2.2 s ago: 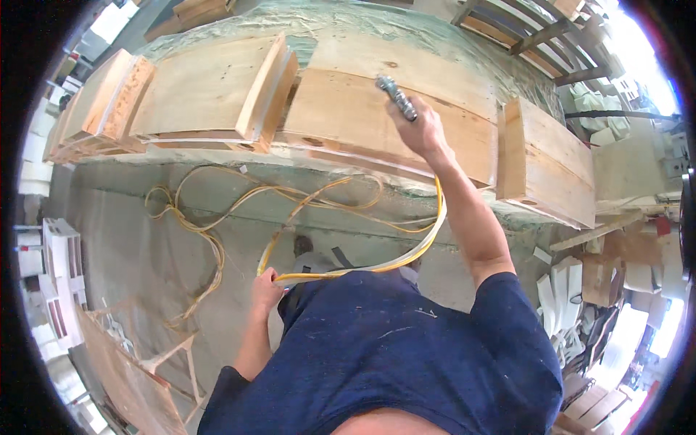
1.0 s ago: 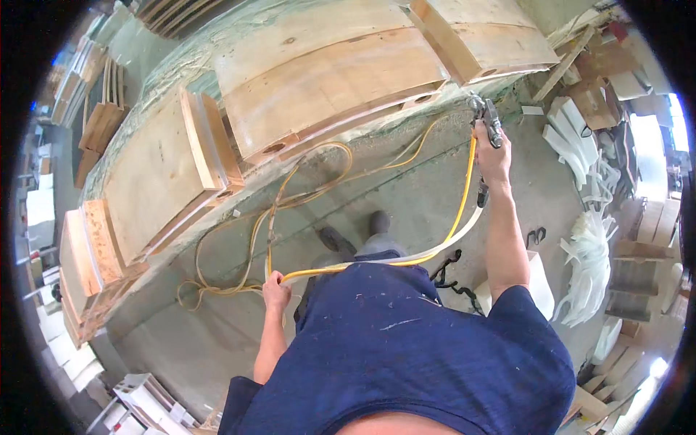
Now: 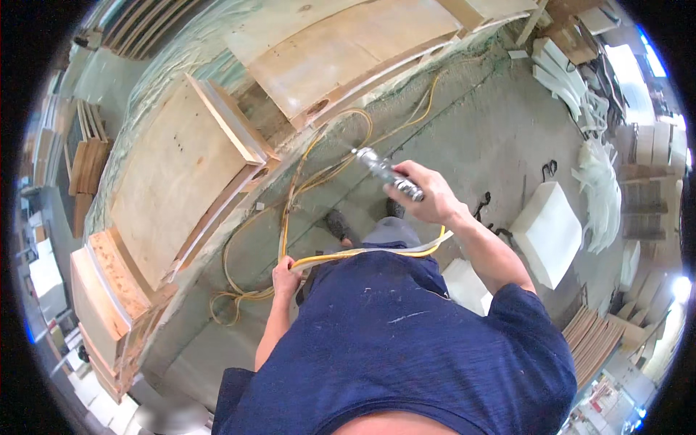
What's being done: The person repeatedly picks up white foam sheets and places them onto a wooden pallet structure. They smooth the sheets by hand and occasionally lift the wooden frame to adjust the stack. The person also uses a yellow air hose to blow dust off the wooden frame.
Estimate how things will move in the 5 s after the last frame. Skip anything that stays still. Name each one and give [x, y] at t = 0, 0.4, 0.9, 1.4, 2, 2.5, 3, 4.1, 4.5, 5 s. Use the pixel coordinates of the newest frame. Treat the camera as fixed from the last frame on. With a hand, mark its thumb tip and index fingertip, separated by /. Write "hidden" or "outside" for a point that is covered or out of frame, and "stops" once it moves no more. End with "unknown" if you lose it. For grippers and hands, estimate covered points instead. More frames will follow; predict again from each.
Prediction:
metal spray gun: [388, 174] [460, 142] [533, 113] [483, 122] [322, 173] [206, 135] [244, 157] [164, 332] [183, 305] [221, 275]
yellow and white air hoses: [368, 251] [397, 250] [445, 233] [436, 243] [344, 290] [288, 284] [281, 291] [213, 362] [227, 361] [237, 361]
left hand: [298, 268]/[293, 267] [302, 267]/[298, 265] [324, 260]/[319, 258] [335, 290]/[329, 289] [284, 317]/[279, 322] [251, 316]/[252, 325] [240, 316]/[240, 325] [216, 367]/[215, 368] [206, 360]/[204, 362] [207, 356]/[207, 363]
right hand: [391, 189]/[396, 172] [456, 153]/[461, 150] [528, 115]/[524, 121] [480, 134]/[480, 132] [320, 190]/[329, 175] [201, 152]/[222, 141] [243, 173]/[255, 167] [168, 340]/[167, 330] [183, 314]/[192, 307] [217, 282]/[227, 281]

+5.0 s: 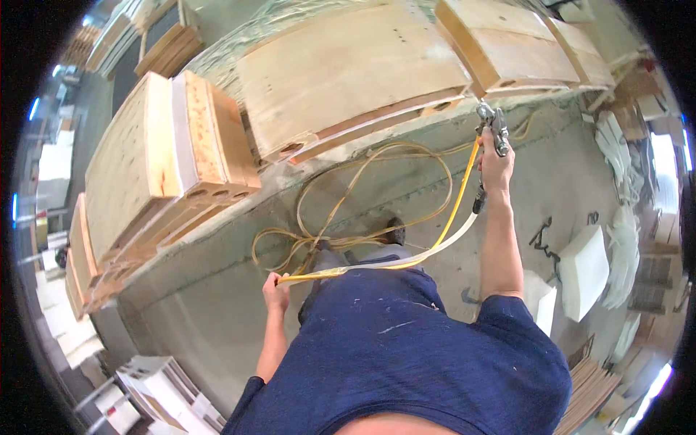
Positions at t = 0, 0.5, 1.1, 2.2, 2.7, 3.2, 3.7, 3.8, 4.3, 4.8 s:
metal spray gun: [495, 127] [300, 178] [369, 207] [420, 214] [209, 225] [113, 163] [125, 223] [124, 235] [81, 268] [84, 285]
yellow and white air hoses: [391, 265] [302, 292] [313, 301] [348, 316] [239, 320] [212, 312] [199, 330] [192, 334] [152, 346] [139, 344]
left hand: [286, 275]/[280, 284] [250, 288]/[244, 294] [244, 279]/[237, 285] [257, 294]/[252, 300] [198, 303]/[196, 311] [200, 310]/[200, 318] [186, 310]/[186, 318] [179, 310]/[179, 317] [147, 329]/[150, 335] [146, 323]/[147, 327]
right hand: [485, 132]/[482, 141] [292, 193]/[306, 182] [358, 218]/[373, 216] [412, 224]/[417, 221] [206, 242]/[217, 227] [111, 181]/[131, 166] [129, 241]/[142, 229] [126, 249]/[138, 238] [84, 277]/[90, 267] [87, 292]/[90, 286]

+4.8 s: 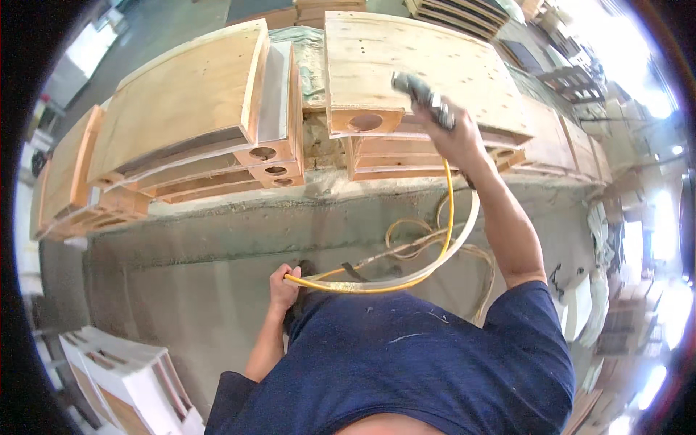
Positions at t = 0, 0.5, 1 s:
metal spray gun: [423, 99] [440, 147] [557, 171]
yellow and white air hoses: [400, 284] [365, 297] [431, 284]
left hand: [300, 268]/[293, 278] [275, 256]/[265, 264] [310, 243]/[299, 250]
right hand: [417, 113]/[427, 114] [432, 159]/[441, 164] [549, 168]/[541, 176]

